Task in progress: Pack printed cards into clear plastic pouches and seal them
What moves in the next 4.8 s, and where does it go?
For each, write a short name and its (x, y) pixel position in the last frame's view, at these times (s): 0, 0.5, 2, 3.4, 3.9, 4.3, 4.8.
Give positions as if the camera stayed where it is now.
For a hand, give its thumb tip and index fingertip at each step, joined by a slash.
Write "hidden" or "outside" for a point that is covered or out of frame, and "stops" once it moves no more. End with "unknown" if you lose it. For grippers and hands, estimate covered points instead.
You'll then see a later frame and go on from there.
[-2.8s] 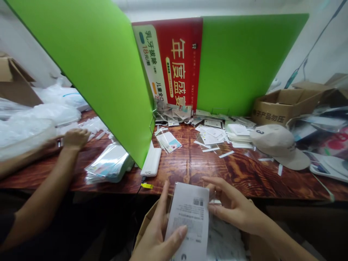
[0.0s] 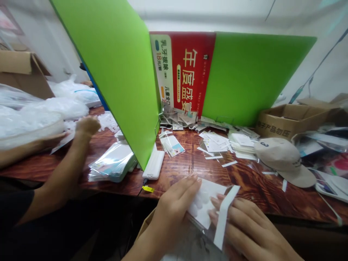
clear pouch with printed card: (202, 204) (207, 214) (166, 227) (174, 244) (184, 257) (188, 257) outside
left hand: (188, 201)/(202, 184) (200, 211)/(211, 198) (156, 199)/(154, 196) (168, 210)/(165, 204) (174, 216)/(173, 209) (176, 218)/(175, 211) (183, 229)/(181, 231)
right hand: (226, 239)/(210, 225) (213, 222)/(198, 217) (207, 237)/(205, 245) (220, 238)/(201, 231) (204, 217)/(198, 202) (199, 213)/(194, 203) (213, 224)/(210, 223)

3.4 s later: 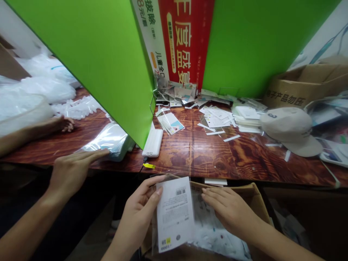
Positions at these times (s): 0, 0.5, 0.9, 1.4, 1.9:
clear pouch with printed card: (175, 214) (184, 224) (188, 225) (198, 231) (204, 229)
left hand: (166, 186)/(163, 179) (173, 191)/(172, 184) (174, 192)/(174, 186) (181, 205)/(179, 205) (187, 206)/(182, 207)
right hand: (219, 203)/(201, 199) (203, 190)/(197, 176) (198, 188)/(194, 178) (213, 198)/(209, 196) (219, 205)/(213, 198)

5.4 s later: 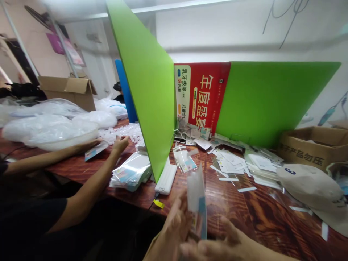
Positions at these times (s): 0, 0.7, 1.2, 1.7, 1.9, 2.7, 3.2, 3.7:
clear pouch with printed card: (197, 205) (191, 219) (187, 231) (189, 237) (186, 239) (181, 238) (183, 244) outside

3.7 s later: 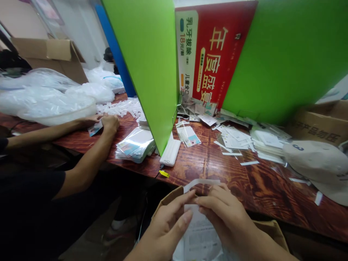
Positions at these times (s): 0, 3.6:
clear pouch with printed card: (200, 228) (211, 230)
left hand: (191, 210)/(196, 191) (193, 217)/(187, 181)
right hand: (203, 207)/(194, 210) (244, 210)/(229, 197)

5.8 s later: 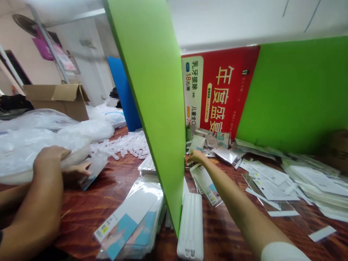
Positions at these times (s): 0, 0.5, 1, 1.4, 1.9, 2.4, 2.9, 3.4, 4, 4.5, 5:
clear pouch with blue and white card: (208, 186) (208, 186) (208, 186) (208, 186) (220, 201) (278, 257) outside hidden hidden hidden hidden
small translucent white tube: hidden hidden hidden (200, 155) (209, 167) (281, 197) outside hidden hidden hidden hidden

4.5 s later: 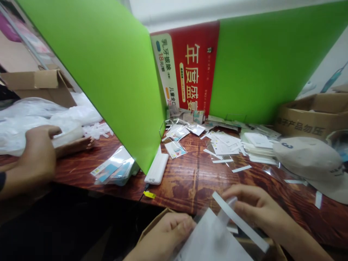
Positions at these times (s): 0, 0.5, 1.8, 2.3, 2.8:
clear pouch with blue and white card: (215, 243) (209, 243) hidden hidden (185, 171)
clear pouch with blue and white card: (196, 129) (196, 129) (195, 129) (190, 135) (192, 138)
left hand: (191, 224)/(193, 247) (195, 219)/(188, 241) unknown
right hand: (231, 207)/(222, 203) (219, 226)/(207, 231) (183, 128)/(183, 129) (194, 128)/(195, 129) (174, 117)/(176, 116)

